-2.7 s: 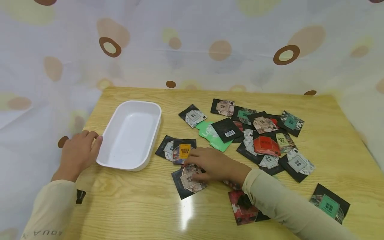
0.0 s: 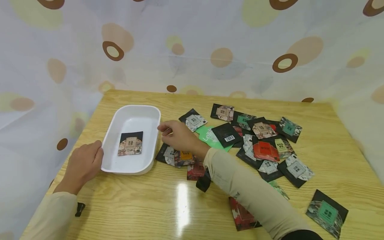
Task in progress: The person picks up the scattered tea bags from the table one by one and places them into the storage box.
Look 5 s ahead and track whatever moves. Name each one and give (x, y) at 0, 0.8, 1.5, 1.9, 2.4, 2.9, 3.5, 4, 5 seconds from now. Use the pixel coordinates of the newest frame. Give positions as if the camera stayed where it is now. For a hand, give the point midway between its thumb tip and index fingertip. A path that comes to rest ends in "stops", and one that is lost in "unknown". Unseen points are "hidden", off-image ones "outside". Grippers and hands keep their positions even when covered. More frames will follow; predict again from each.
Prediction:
black tea bag with orange label: (185, 157) (184, 153) (184, 147) (176, 133) (148, 137) (135, 156) stops
black tea bag with white label: (168, 155) (168, 155) (168, 155) (168, 155) (168, 155) (168, 155) (168, 155) (170, 149) (169, 136)
right hand: (166, 134) (188, 146) (190, 139) (190, 125) (162, 131) (145, 143) (177, 132) (177, 144) (183, 126)

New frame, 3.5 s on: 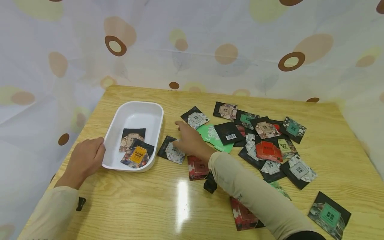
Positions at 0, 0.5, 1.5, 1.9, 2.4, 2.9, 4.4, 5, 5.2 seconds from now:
black tea bag with white label: (172, 151) (172, 149) (172, 135) (149, 134) (143, 131) (146, 134) stops
black tea bag with white label: (195, 118) (195, 118) (195, 118) (195, 118) (195, 118) (195, 118) (190, 122) (182, 116) (180, 113)
right hand: (179, 130) (178, 142) (185, 125) (164, 125) (159, 123) (175, 112) (203, 115) (197, 110) (196, 109)

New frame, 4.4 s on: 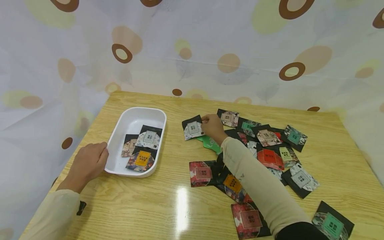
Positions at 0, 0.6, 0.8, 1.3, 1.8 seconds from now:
black tea bag with white label: (193, 127) (186, 121) (184, 118) (160, 120) (143, 128)
right hand: (205, 121) (199, 116) (198, 115) (176, 116) (160, 123)

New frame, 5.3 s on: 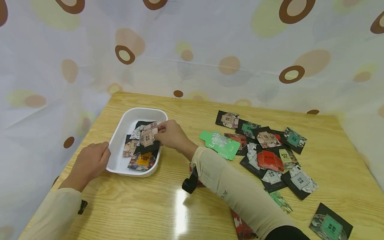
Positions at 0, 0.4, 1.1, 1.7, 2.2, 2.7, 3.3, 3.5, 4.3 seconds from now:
black tea bag with brownish-pink label and barcode on back: hidden (135, 148) (130, 156) stops
bright green tea pouch: (220, 145) (220, 145) (220, 145) (219, 144) (217, 143) (220, 145) (205, 138) (193, 135) (143, 139)

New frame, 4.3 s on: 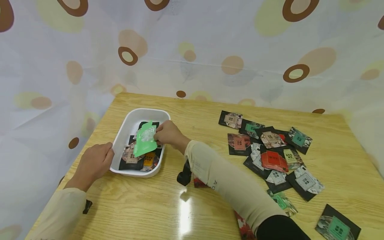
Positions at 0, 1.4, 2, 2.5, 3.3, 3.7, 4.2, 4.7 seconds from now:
black tea bag with red label: (200, 183) (205, 174) (201, 176) (177, 150) (155, 132) (161, 130) (153, 130) (154, 130)
right hand: (163, 137) (210, 163) (207, 171) (190, 147) (163, 134) (170, 131) (164, 131) (228, 130)

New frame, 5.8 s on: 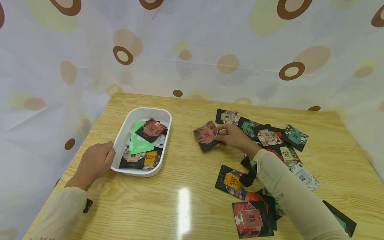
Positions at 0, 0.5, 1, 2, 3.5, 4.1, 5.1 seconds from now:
black tea bag with dull red label: (207, 136) (158, 127) (144, 159) stops
black tea bag with orange label: (232, 181) (232, 181) (232, 181) (233, 180) (205, 160) (153, 139) (152, 146)
right hand: (218, 132) (176, 127) (164, 138) (233, 165) (216, 150) (168, 137) (270, 142)

